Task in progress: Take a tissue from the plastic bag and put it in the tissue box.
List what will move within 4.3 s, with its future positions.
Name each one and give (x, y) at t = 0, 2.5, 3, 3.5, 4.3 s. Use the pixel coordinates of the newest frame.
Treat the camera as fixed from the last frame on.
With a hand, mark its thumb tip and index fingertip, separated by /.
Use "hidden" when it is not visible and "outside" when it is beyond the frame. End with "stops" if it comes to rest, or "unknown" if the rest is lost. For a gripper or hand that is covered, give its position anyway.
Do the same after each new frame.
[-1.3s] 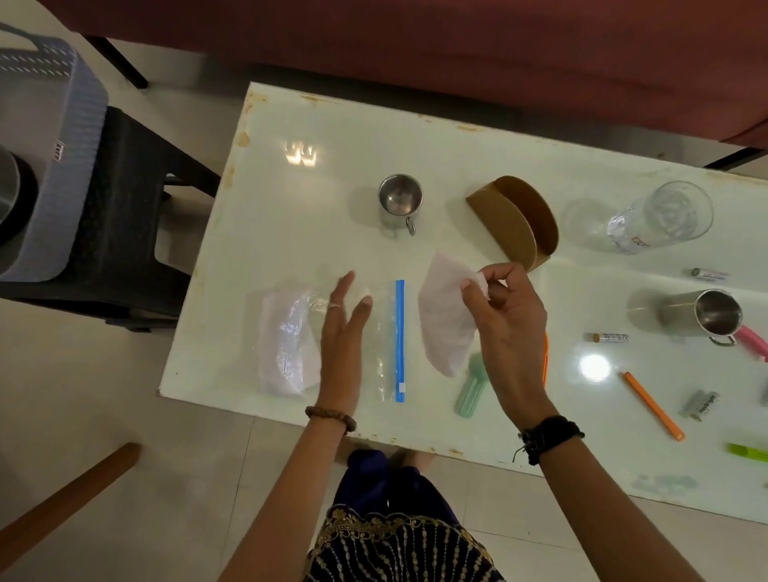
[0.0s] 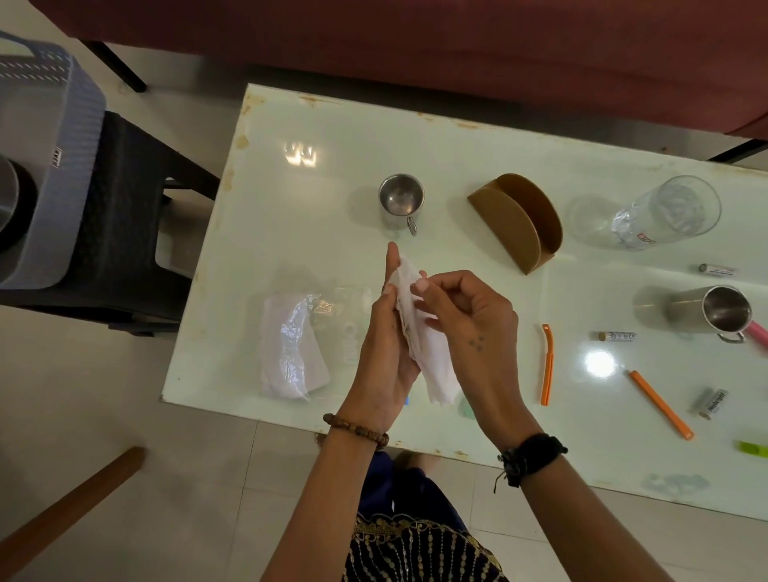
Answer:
white tissue: (422, 334) (427, 340) (455, 339) (435, 323) (483, 334)
right hand: (420, 284)/(414, 288) (489, 313)/(505, 308) (482, 277)/(490, 278) (445, 356)/(426, 333) (524, 303)/(504, 329)

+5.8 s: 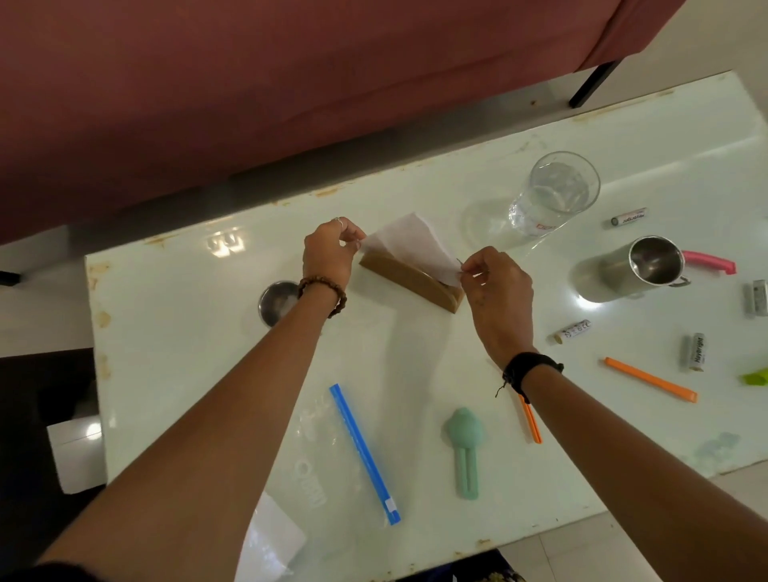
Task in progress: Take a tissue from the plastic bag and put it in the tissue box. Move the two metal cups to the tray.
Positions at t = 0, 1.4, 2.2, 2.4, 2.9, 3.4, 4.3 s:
white tissue: (412, 245) (457, 236) stops
brown tissue holder: (410, 278) (442, 236) stops
small steel cup: (280, 304) (280, 304) (280, 304) (297, 300) (439, 347) (536, 322) (175, 419)
small steel cup: (644, 264) (644, 264) (644, 264) (644, 264) (644, 264) (642, 264) (292, 358)
left hand: (355, 241)/(360, 238) (459, 289)/(441, 241) (302, 302)/(334, 305) (320, 307)/(334, 316) (463, 360)/(478, 371) (562, 336)/(581, 346) (186, 449)/(210, 462)
right hand: (469, 277)/(464, 273) (483, 289)/(471, 242) (502, 362)/(498, 316) (503, 363)/(498, 318) (651, 313)/(678, 304) (661, 269)/(652, 292) (315, 365)/(341, 397)

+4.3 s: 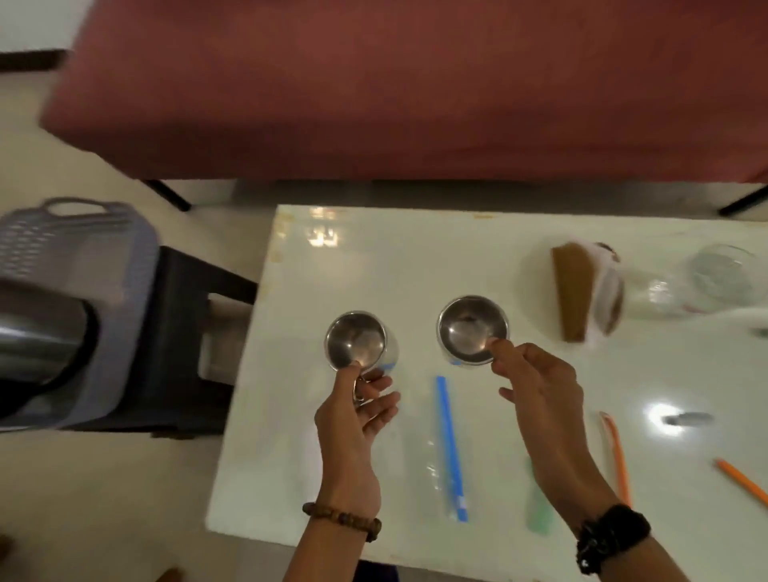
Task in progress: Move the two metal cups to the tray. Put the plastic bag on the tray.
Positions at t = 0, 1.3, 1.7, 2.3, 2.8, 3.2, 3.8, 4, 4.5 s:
small steel cup: (359, 342) (45, 250) stops
small steel cup: (472, 330) (86, 225) (98, 234) (90, 238) stops
clear zip bag with tissues: (396, 450) (396, 450) (396, 450) (396, 450) (396, 450) (396, 450) (379, 452) (377, 452) (369, 453)
left hand: (366, 366)/(385, 382) (47, 244)/(74, 235) (49, 250)/(61, 261) (103, 276)/(77, 258) (425, 495)/(427, 440) (450, 539)/(441, 465) (449, 520)/(440, 469) (444, 499)/(439, 479) (383, 447)/(388, 446)
right hand: (496, 340)/(498, 376) (101, 211)/(96, 219) (103, 222)/(117, 224) (110, 238)/(102, 235) (473, 419)/(451, 412) (503, 483)/(482, 480) (465, 488)/(446, 479) (447, 485)/(446, 482) (381, 456)/(386, 448)

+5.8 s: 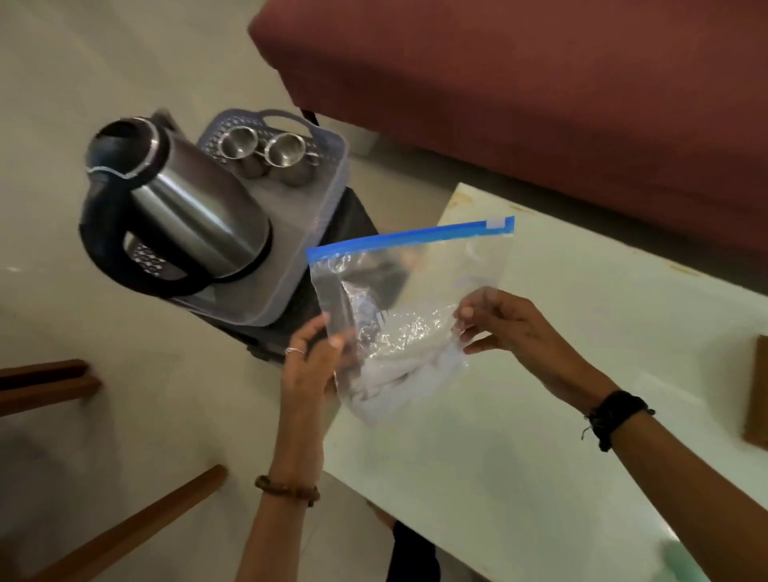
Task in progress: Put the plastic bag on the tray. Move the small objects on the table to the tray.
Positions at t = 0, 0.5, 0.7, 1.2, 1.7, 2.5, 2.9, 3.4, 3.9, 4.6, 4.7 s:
clear zip bag with tissues: (402, 314) (290, 141) (302, 104) (264, 121) (241, 133) (255, 140) stops
curved orange bag clip: outside outside outside outside outside outside outside outside outside (593, 382) (469, 326)
straight orange bag clip: outside outside outside outside outside outside outside outside outside (645, 405) (519, 339)
left hand: (336, 334)/(337, 313) (210, 148)/(221, 168) (218, 113)/(223, 109) (273, 164)/(209, 123) (278, 208)/(241, 171) (370, 240)/(373, 204) (666, 469)/(696, 443) outside outside (568, 386)/(586, 369) (455, 331)/(465, 315)
right hand: (463, 314)/(457, 321) (325, 129)/(317, 139) (324, 112)/(319, 120) (277, 141)/(277, 141) (264, 169)/(265, 169) (413, 229)/(397, 222) (731, 478)/(707, 452) outside outside (643, 386)/(630, 388) (527, 327)/(518, 327)

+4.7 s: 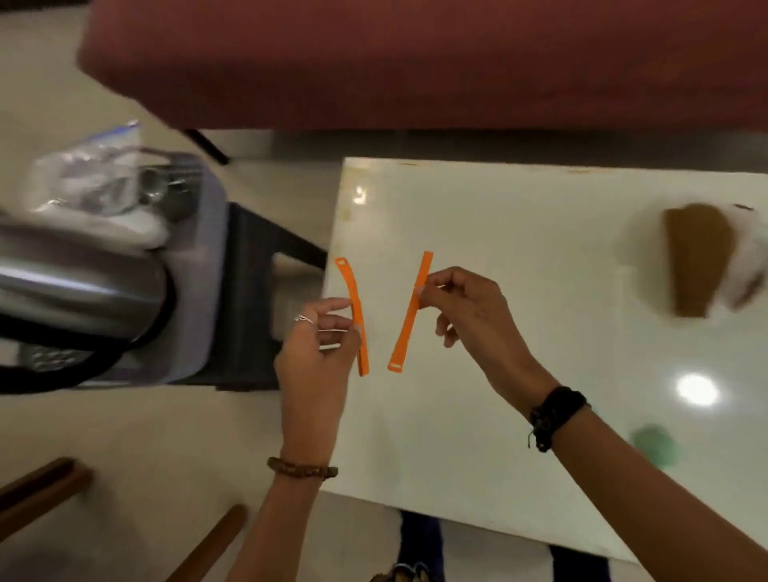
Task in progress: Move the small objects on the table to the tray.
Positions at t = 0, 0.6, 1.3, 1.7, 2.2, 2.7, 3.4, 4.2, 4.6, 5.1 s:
curved orange bag clip: (356, 316) (167, 325) (176, 338) stops
straight orange bag clip: (412, 311) (158, 310) (182, 326) stops
mint green scoop clip: (654, 446) (654, 446) (654, 446) (654, 446) (715, 450) outside outside (168, 335) (189, 287) (199, 256)
small bottle with pink cap: outside outside outside outside outside outside outside (171, 291) (195, 252) (185, 216)
left hand: (356, 322)/(353, 305) (152, 330)/(153, 326) (437, 337)/(447, 335) (706, 456)/(670, 403) (759, 480)/(740, 443) outside outside (162, 339)/(147, 325) (180, 293)/(164, 278) (187, 258)/(179, 252)
right hand: (422, 293)/(416, 295) (146, 291)/(156, 267) (452, 318)/(450, 318) outside outside outside outside (151, 303)/(148, 279) (187, 246)/(173, 232) (174, 208)/(170, 200)

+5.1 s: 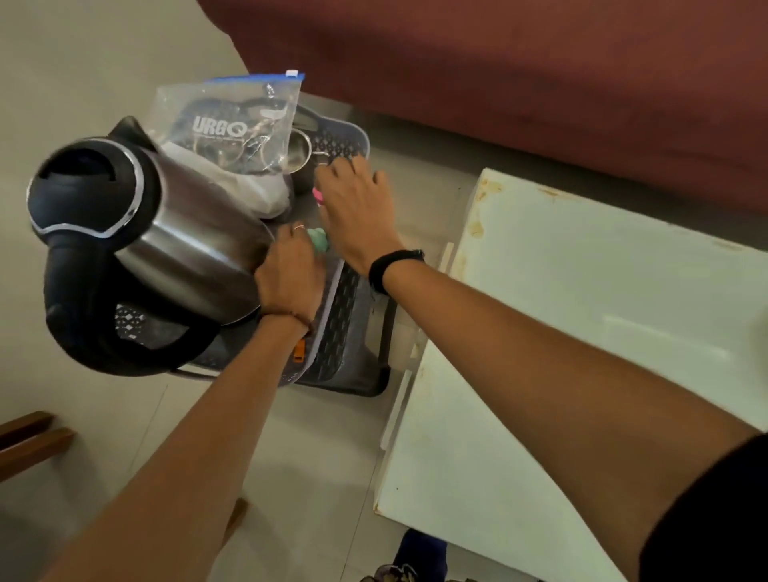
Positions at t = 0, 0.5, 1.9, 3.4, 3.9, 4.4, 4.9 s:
pink bag clip: hidden hidden outside (271, 326) (338, 328) hidden hidden
lime green bag clip: hidden hidden outside hidden (319, 342) stops
left hand: (319, 244)/(306, 234) (662, 437)/(669, 421) outside (279, 334)/(265, 327) (383, 367)/(378, 345) outside outside
right hand: (330, 187)/(323, 176) (679, 422)/(666, 410) outside (309, 329)/(309, 291) (436, 361)/(449, 358) outside outside

